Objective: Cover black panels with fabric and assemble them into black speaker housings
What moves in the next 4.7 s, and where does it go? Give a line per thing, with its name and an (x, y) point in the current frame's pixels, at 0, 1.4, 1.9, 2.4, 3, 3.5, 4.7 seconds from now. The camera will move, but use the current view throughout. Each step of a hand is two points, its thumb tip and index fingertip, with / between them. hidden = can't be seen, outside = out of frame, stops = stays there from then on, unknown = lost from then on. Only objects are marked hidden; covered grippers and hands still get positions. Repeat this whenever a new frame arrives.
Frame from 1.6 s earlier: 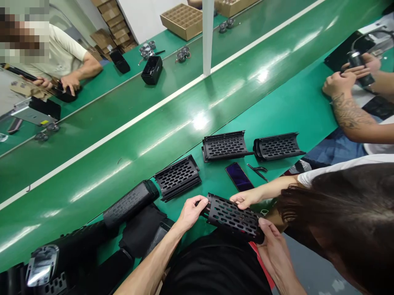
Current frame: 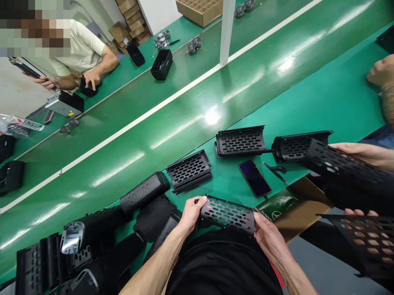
black perforated curved panel: (228, 216) (238, 206) (233, 201) (230, 209) (228, 208) (237, 199) (293, 205)
black fabric piece: hidden (209, 210) (205, 216) (201, 222) (200, 223) (202, 216) (201, 221)
left hand: (208, 196)/(208, 203) (218, 195)/(217, 199) (213, 199)/(212, 199) (208, 201)/(208, 202) (208, 202)/(207, 202) (211, 198)/(211, 198) (208, 200)/(210, 203)
right hand: (255, 213)/(249, 212) (263, 205)/(257, 204) unknown

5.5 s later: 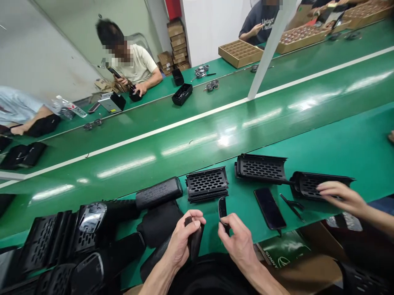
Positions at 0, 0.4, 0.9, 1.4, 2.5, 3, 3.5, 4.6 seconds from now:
black perforated curved panel: (223, 215) (221, 226) (219, 232) (219, 228) (214, 235) outside (151, 282) (174, 252)
black fabric piece: (195, 238) (199, 240) (219, 231) (219, 228) (218, 234) (148, 277) (166, 270) (183, 248)
left hand: (200, 222)/(200, 217) (203, 222)/(204, 220) (208, 221)/(210, 217) (202, 215)/(205, 210) (193, 230)/(193, 216) outside/(148, 267) outside (154, 259)/(159, 243)
right hand: (222, 225)/(222, 228) (204, 240)/(200, 230) (222, 223)/(224, 229) (231, 222)/(235, 221) (231, 215)/(232, 208) unknown

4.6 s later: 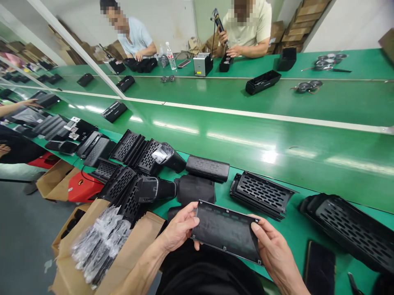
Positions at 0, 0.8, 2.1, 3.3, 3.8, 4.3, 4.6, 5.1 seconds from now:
black perforated curved panel: (226, 230) (199, 238) (179, 232) (253, 208) (248, 207) (281, 191) (295, 205) hidden
black fabric piece: (226, 231) (199, 238) (179, 232) (253, 208) (248, 207) (281, 191) (295, 205) hidden
black speaker housing: (177, 213) (177, 213) hidden (275, 217) (271, 213) (281, 198) (285, 205) (285, 202)
left hand: (201, 219)/(206, 209) (175, 229)/(180, 215) (147, 249)/(175, 214) (222, 196)/(260, 194) (224, 194)/(264, 198) (235, 172)/(256, 170) (235, 174)/(239, 131) (242, 173)/(245, 140)
right hand: (253, 222)/(248, 216) (224, 227)/(220, 220) (204, 224)/(192, 210) unknown

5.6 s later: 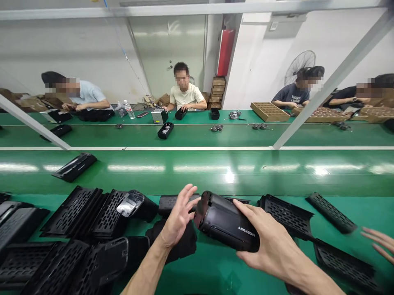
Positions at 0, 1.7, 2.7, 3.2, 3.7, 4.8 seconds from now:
black perforated curved panel: hidden (233, 256) (251, 169) (270, 165) (287, 161) (287, 161)
black speaker housing: (228, 223) (233, 258) (251, 171) (269, 166) (285, 162) (285, 162)
stack of black perforated panels: (283, 213) (283, 213) (283, 213) (283, 213) (283, 213) (226, 214)
left hand: (191, 214)/(196, 187) (206, 225)/(208, 226) (223, 174)/(211, 160) unknown
right hand: (243, 244)/(233, 199) (264, 258)/(255, 243) (273, 182)/(271, 174) unknown

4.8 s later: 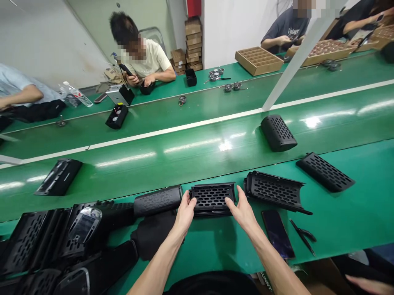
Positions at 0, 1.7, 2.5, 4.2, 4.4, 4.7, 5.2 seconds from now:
stack of black perforated panels: (212, 199) (225, 253) (225, 250) (194, 253) (195, 249) (191, 251) (186, 255)
black perforated curved panel: hidden hidden hidden (189, 256) (190, 249) (211, 237) (201, 229)
left hand: (193, 198)/(187, 191) (204, 249)/(198, 234) (203, 236)/(197, 230) (196, 225)/(207, 221) (199, 227)/(207, 224) unknown
right hand: (227, 197)/(238, 186) (246, 252)/(250, 239) (247, 245)/(246, 239) (201, 285)/(212, 243) (199, 271)/(209, 237) (221, 259)/(238, 227) (206, 258)/(215, 231)

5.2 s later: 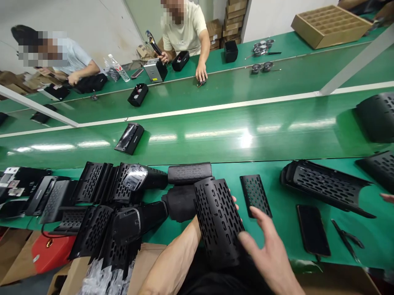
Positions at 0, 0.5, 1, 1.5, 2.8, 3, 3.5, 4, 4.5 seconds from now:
stack of black perforated panels: (219, 221) (214, 219) (216, 220) (220, 223) hidden hidden (220, 228) stops
black perforated curved panel: (222, 220) (248, 212) (270, 206) (260, 201) (255, 198) stops
black perforated curved panel: hidden hidden hidden (223, 221) (262, 200) stops
black perforated curved panel: hidden hidden hidden hidden hidden hidden (231, 217) (266, 201) (263, 198)
right hand: (241, 228)/(250, 208) (248, 233)/(267, 210) (263, 220)/(287, 210) (256, 214)/(270, 208) (259, 215)/(276, 206) (258, 213)/(274, 204) (237, 236)/(247, 217) (262, 218)/(278, 210) (263, 216)/(277, 210)

